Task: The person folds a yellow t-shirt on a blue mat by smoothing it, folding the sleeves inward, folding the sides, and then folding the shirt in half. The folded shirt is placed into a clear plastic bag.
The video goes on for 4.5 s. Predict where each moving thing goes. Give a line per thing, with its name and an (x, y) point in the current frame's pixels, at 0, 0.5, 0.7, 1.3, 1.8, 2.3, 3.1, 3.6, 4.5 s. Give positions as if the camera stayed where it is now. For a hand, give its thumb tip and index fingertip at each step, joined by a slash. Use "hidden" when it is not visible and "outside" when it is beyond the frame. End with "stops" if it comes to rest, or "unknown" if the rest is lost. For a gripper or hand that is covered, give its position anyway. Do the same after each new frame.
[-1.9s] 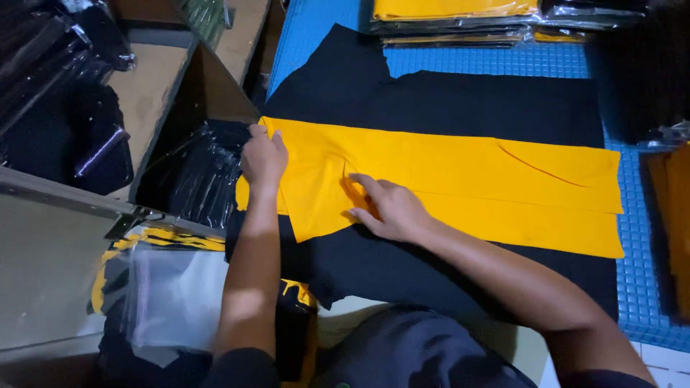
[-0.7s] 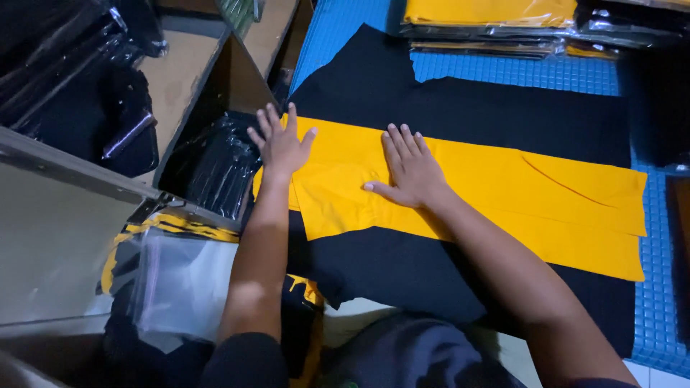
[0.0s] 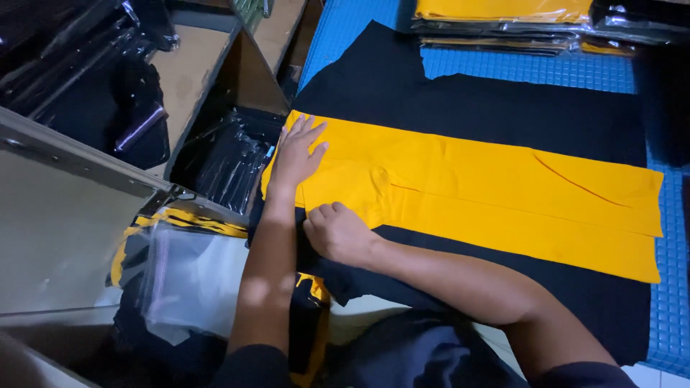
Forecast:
yellow t-shirt: (461, 194) (461, 193) (462, 195) (461, 193) (461, 196) (459, 193) (448, 190) (451, 190) (462, 194)
left hand: (326, 143)/(328, 124) (326, 141)/(327, 122) (326, 142)/(325, 124) (326, 142)/(325, 123) (326, 142)/(326, 123) (352, 155)/(351, 129) (347, 155)/(312, 119) (404, 158)/(403, 129) (316, 147)/(326, 135)
right hand: (304, 235)/(312, 227) (303, 234)/(311, 231) (354, 222)/(351, 215) (382, 226)/(378, 215) (303, 238)/(313, 234) (351, 163)/(353, 140) (572, 194)/(599, 157) (526, 184)/(551, 145) (376, 229)/(371, 211)

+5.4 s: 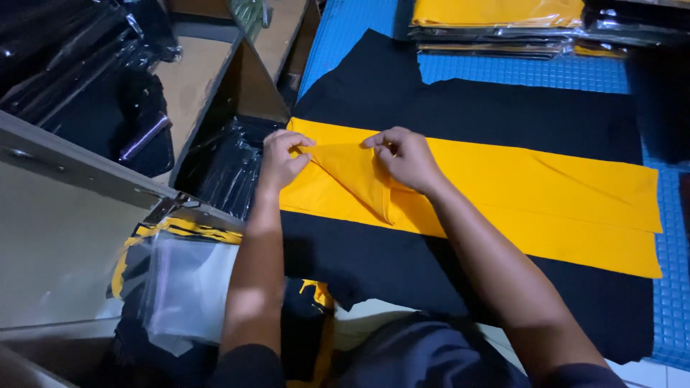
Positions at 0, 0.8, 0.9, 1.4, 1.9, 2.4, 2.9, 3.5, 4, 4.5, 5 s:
left hand: (310, 157)/(312, 151) (341, 143)/(334, 130) (359, 152)/(352, 135) (411, 201)/(392, 165) (336, 155)/(341, 134) (311, 136)/(311, 138) (312, 132)/(313, 126) (367, 173)/(337, 142) (344, 157)/(322, 125) (413, 190)/(403, 155) (414, 193)/(404, 156)
right hand: (379, 149)/(368, 145) (397, 148)/(392, 148) (397, 150)/(392, 149) (399, 150)/(395, 147) (391, 161)/(391, 150) (399, 153)/(404, 149) (401, 149)/(407, 145) (362, 199)/(375, 152) (366, 205)/(385, 153) (454, 209)/(470, 161) (631, 204)/(655, 183)

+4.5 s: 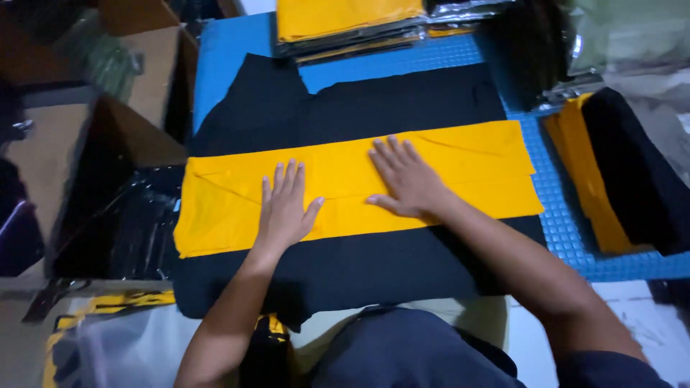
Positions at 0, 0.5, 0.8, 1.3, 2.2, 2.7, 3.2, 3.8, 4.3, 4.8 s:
yellow t-shirt: (361, 188) (359, 188) (359, 186) (357, 186) (367, 186) (374, 186) (336, 195) stops
left hand: (322, 196)/(306, 165) (325, 199)/(308, 166) (362, 204)/(357, 171) (364, 204)/(358, 172) (367, 204)/(358, 167) (381, 207)/(372, 169) (386, 197)/(386, 182) (416, 217)/(407, 196) (433, 231)/(427, 219) (434, 230)/(423, 224)
right hand: (367, 202)/(370, 154) (508, 154)/(521, 132) (491, 145)/(508, 120) (507, 144)/(509, 117) (530, 153)/(513, 129) (533, 148)/(517, 113) (428, 174)/(424, 161) (449, 144)/(440, 130) (421, 140)/(425, 138) (418, 140)/(419, 132)

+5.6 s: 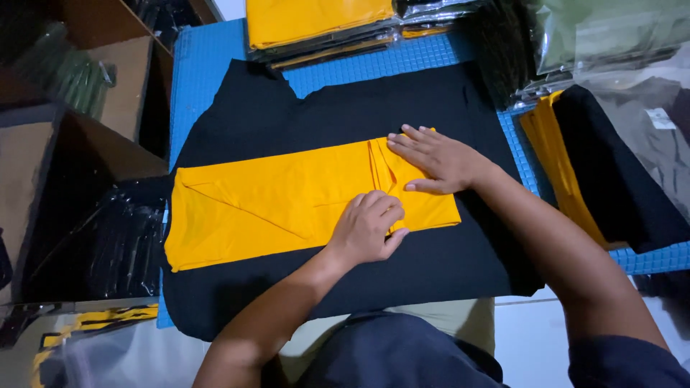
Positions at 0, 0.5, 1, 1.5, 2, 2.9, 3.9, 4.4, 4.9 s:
yellow t-shirt: (313, 199) (310, 198) (312, 198) (313, 200) (306, 201) (395, 168) (315, 187) (310, 190) (309, 195)
left hand: (406, 232)/(404, 219) (387, 207)/(385, 197) (382, 165)/(374, 151) (380, 168)/(374, 153) (376, 218)/(354, 176) (302, 187)/(290, 167) (217, 164)/(263, 175) (268, 192)/(261, 170) (260, 207)/(258, 187)
right hand: (405, 186)/(389, 150) (400, 217)/(392, 161) (427, 164)/(435, 137) (428, 180)/(423, 143) (418, 176)/(407, 133) (511, 125)/(497, 85) (282, 181)/(281, 164) (249, 148)/(257, 132) (257, 157)/(262, 162)

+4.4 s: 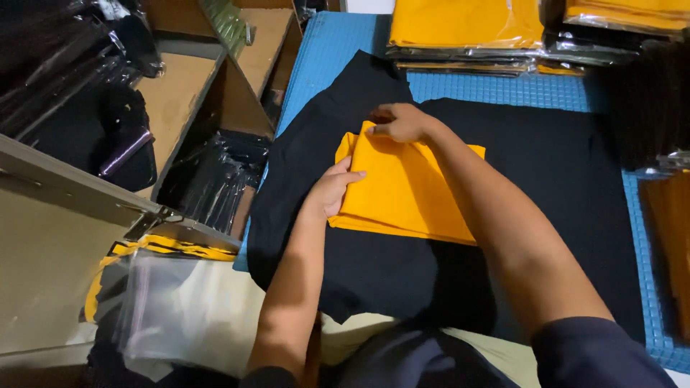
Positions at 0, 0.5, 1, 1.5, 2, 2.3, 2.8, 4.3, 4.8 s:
left hand: (368, 175)/(362, 153) (357, 186)/(356, 168) (335, 190)/(325, 179) (364, 173)/(354, 149) (366, 174)/(353, 147) (367, 175)/(354, 147) (368, 174)/(354, 146) (373, 177)/(354, 139) (391, 191)/(380, 155)
right hand: (366, 129)/(372, 118) (368, 140)/(368, 146) (354, 141)/(360, 144) (352, 142)/(363, 140) (445, 145)/(454, 140) (442, 142)/(456, 134) (421, 224)/(421, 176) (412, 192)/(416, 151) (440, 206)/(455, 141)

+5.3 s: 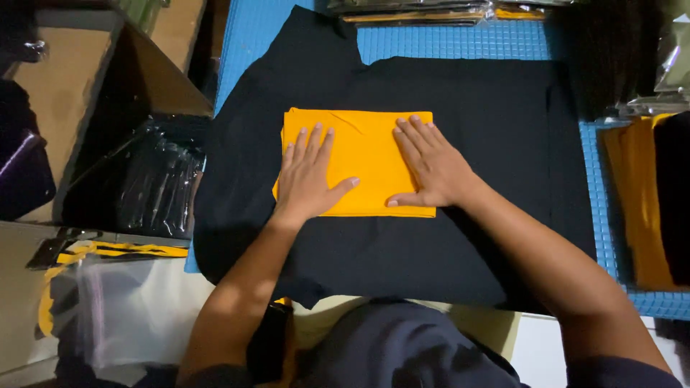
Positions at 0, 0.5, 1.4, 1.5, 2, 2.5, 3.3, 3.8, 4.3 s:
left hand: (358, 179)/(331, 132) (334, 165)/(300, 125) (347, 158)/(327, 118) (342, 156)/(319, 116) (357, 158)/(354, 123) (343, 154)/(325, 119) (364, 193)/(348, 150) (393, 227)/(379, 171) (432, 216)/(444, 196)
right hand: (385, 204)/(394, 131) (389, 185)/(404, 122) (372, 174)/(390, 120) (381, 168)/(402, 115) (355, 164)/(359, 130) (385, 156)/(404, 115) (380, 210)/(383, 151) (436, 200)/(404, 160) (454, 178)/(417, 144)

